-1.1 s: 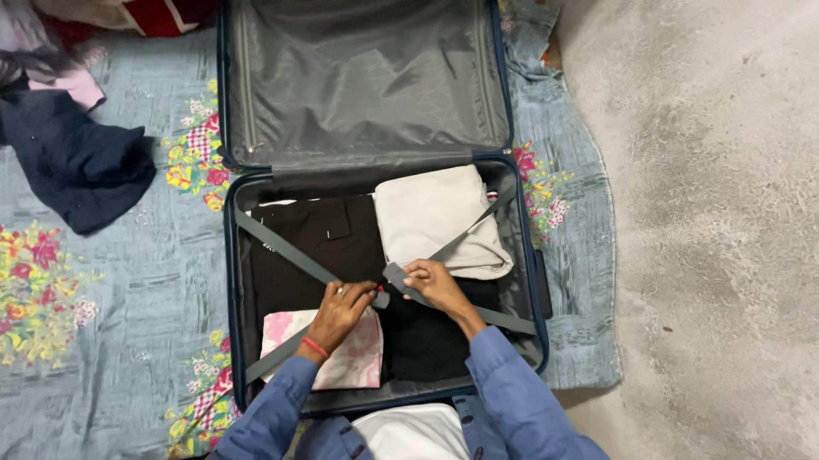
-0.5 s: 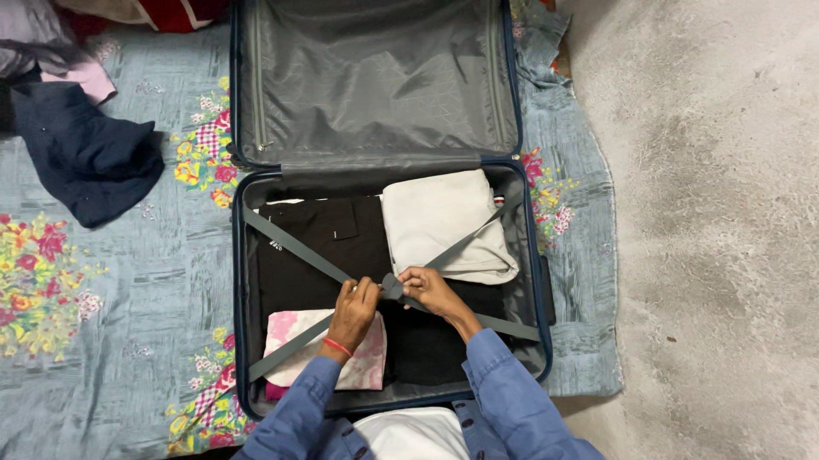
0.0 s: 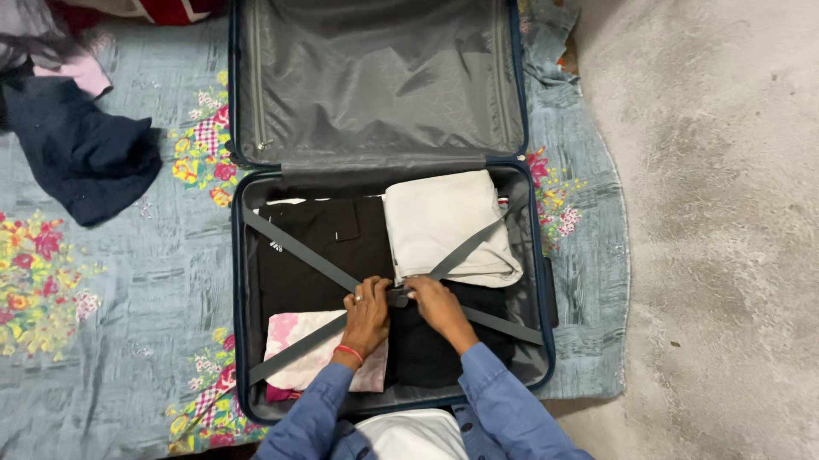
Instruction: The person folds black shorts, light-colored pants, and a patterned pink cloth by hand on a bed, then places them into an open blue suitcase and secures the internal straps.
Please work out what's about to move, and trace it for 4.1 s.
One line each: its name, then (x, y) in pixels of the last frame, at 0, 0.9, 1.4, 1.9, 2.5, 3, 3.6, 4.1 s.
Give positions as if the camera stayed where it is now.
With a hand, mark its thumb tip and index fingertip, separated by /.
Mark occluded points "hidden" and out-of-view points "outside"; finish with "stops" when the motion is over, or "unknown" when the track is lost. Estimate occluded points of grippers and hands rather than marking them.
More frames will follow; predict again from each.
blue hard-shell suitcase: (386, 176) (386, 176) (386, 176) (376, 146) (378, 131) (385, 151) (405, 267) (415, 292)
gray buckle strap: (352, 289) (349, 286) (276, 254) (276, 254) (276, 254) (276, 254) hidden hidden
gray buckle strap: (429, 284) (432, 282) (454, 260) (454, 260) (454, 260) (454, 260) hidden hidden
left hand: (384, 313)/(388, 284) (385, 283)/(388, 287) (358, 208)/(350, 201) (244, 82)/(204, 63) (224, 83)/(215, 82) (207, 138)/(193, 133) (245, 317)/(248, 298) (288, 391)/(308, 373)
right hand: (412, 292)/(406, 281) (413, 285)/(410, 281) (453, 245)/(431, 236) (504, 73)/(530, 58) (536, 73)/(544, 62) (569, 107)/(580, 107) (507, 313)/(486, 293) (541, 405)/(514, 372)

